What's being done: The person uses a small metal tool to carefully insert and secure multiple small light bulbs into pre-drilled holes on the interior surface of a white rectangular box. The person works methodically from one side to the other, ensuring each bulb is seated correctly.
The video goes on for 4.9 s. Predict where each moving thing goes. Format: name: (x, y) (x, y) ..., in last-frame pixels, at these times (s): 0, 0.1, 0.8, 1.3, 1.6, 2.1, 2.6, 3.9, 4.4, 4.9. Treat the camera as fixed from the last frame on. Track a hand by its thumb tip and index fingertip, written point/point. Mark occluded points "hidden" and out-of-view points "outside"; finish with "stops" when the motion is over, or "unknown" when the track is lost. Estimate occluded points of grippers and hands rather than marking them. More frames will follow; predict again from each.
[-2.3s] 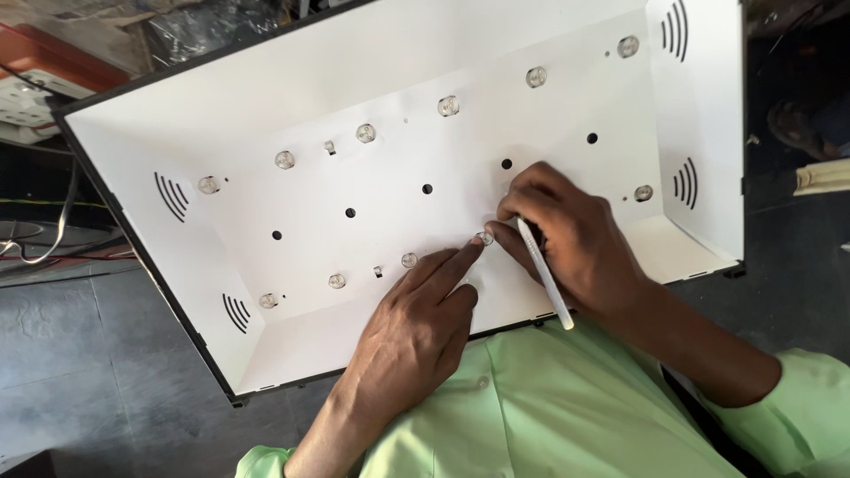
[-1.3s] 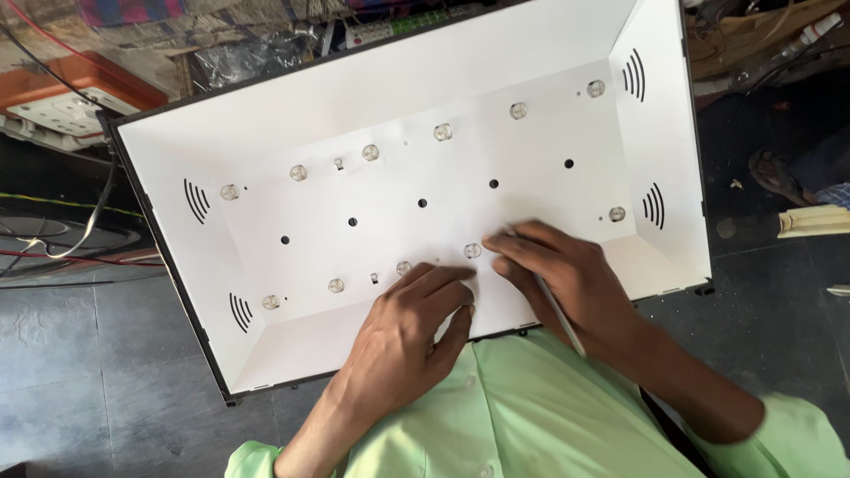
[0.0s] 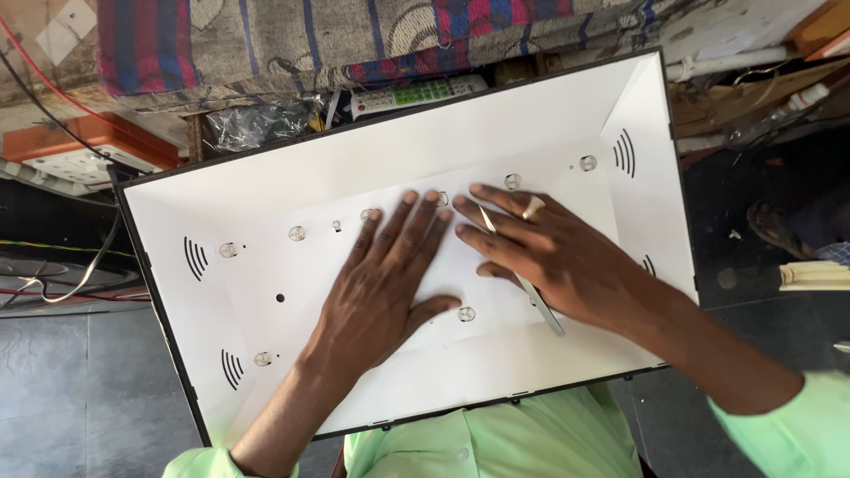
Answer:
metal tweezers: (521, 275) (511, 262) (645, 210) (603, 188) (610, 151) (593, 156) (591, 157) (585, 162) (573, 153) (553, 155)
left hand: (459, 301)/(440, 211) (454, 292)/(431, 204) (518, 288)/(517, 202) (520, 280)/(516, 197) (517, 278)/(517, 200) (514, 274)/(514, 205) (515, 276)/(522, 217) stops
right hand: (485, 273)/(460, 230) (476, 267)/(455, 222) (594, 190)/(555, 156) (547, 187)/(540, 173) (551, 181)/(544, 174) (542, 183)/(538, 174) (542, 183)/(536, 174) (540, 186)/(533, 174) (537, 182)/(533, 176) (529, 181)/(529, 172)

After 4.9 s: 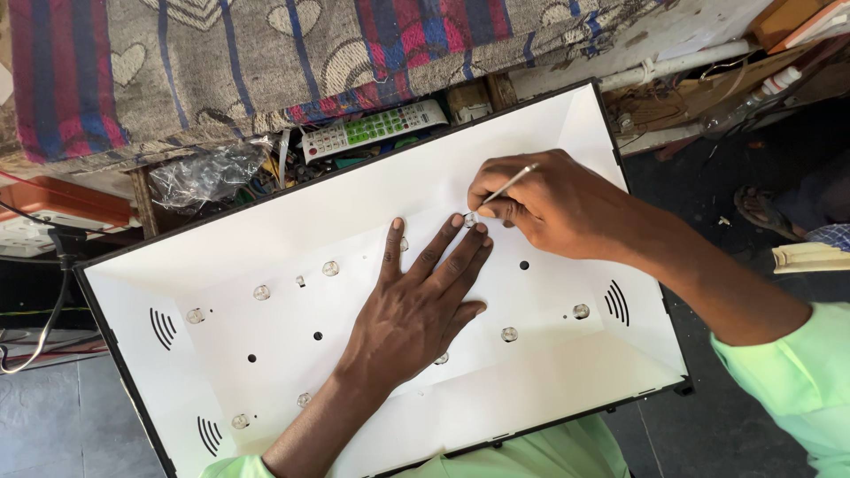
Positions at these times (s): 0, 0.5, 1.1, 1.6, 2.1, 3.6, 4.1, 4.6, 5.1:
metal tweezers: (506, 187) (499, 187) (507, 184) (519, 183) (507, 185) (524, 175) (523, 177) (524, 179) (524, 192)

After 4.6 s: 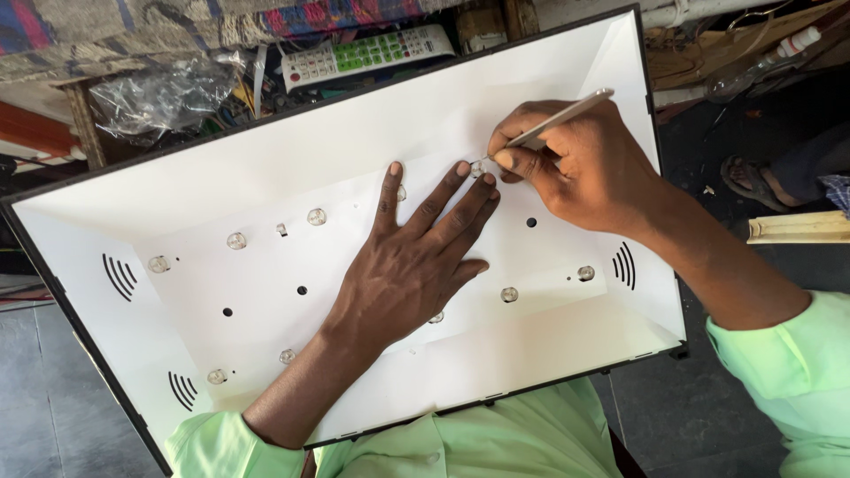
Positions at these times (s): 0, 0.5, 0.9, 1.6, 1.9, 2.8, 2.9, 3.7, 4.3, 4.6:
metal tweezers: (549, 123) (547, 140) (557, 134) (561, 171) (567, 165) (576, 198) (575, 200) (571, 212) stops
right hand: (497, 157)/(498, 152) (501, 157)/(494, 152) (507, 161)/(500, 156) (500, 167)/(505, 165) (504, 169)/(505, 170) (520, 177)/(509, 182) (520, 178)/(508, 183) (520, 183)/(506, 184) (517, 184)/(504, 191) (518, 182)/(508, 191)

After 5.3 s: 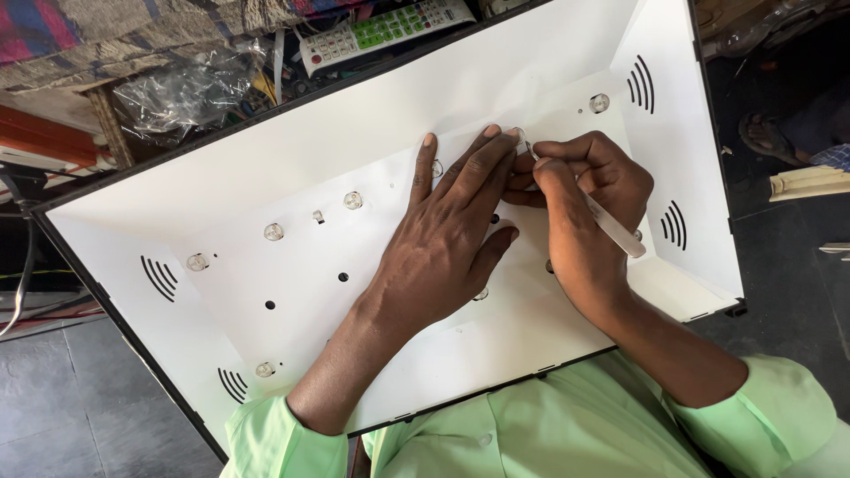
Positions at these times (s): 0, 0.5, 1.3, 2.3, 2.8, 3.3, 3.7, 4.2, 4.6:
metal tweezers: (590, 204) (586, 210) (586, 213) (601, 214) (640, 170) (633, 148) (630, 147) (639, 157) (639, 165)
left hand: (511, 232)/(514, 154) (512, 233)/(514, 156) (514, 235)/(519, 158) (517, 238)/(525, 153) (520, 234)/(530, 153) stops
right hand: (547, 163)/(535, 160) (545, 163)/(535, 164) (550, 169)/(540, 167) (558, 181)/(555, 168) (595, 153)/(587, 137) (592, 137)/(576, 137) (589, 136)/(571, 142) (591, 142)/(574, 137) (641, 171)/(627, 159)

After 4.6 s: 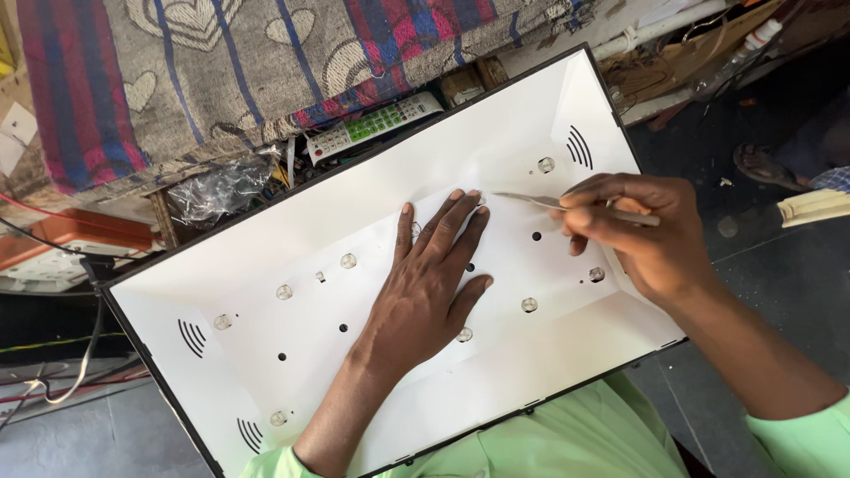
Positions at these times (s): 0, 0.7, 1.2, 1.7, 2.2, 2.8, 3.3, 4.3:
metal tweezers: (578, 207) (553, 214) (549, 214) (549, 207) (549, 187) (538, 177) (549, 125) (469, 155)
right hand: (579, 212)/(567, 203) (553, 224)/(551, 206) (550, 222)/(549, 207) (543, 214)/(542, 195) (547, 200)/(538, 177) (545, 183)/(530, 170) (552, 143)/(534, 123) (490, 184)/(481, 178)

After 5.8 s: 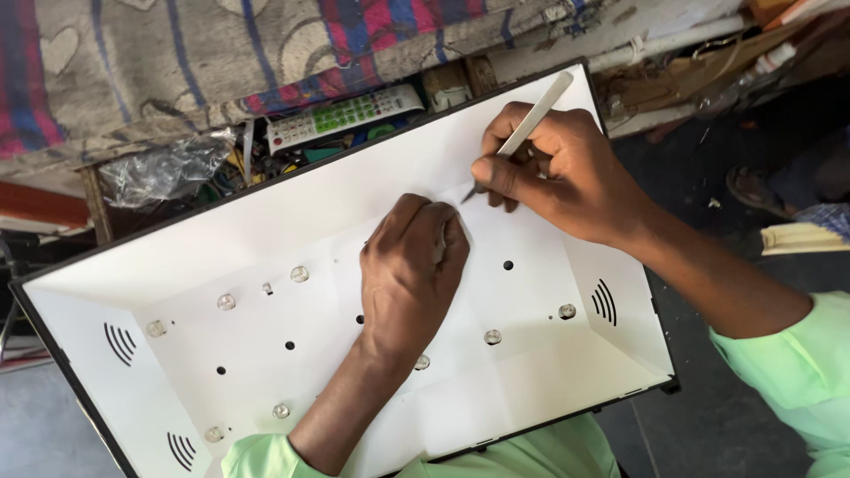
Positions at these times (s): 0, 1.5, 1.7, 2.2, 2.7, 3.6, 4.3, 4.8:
metal tweezers: (518, 137) (521, 237) (520, 238) (518, 237) (516, 234) (516, 234) (479, 178) (471, 166)
left hand: (452, 222)/(449, 216) (459, 209)/(451, 216) (458, 208)/(448, 216) (458, 206)/(446, 215) (459, 208)/(449, 211) (460, 210)/(451, 210) (437, 193)/(431, 192) (439, 192)/(424, 205)
right hand: (478, 169)/(486, 171) (525, 246)/(518, 233) (525, 244)/(515, 232) (524, 243)/(514, 231) (520, 240)/(511, 228) (516, 241)/(505, 229) (470, 213)/(468, 197) (486, 204)/(477, 198)

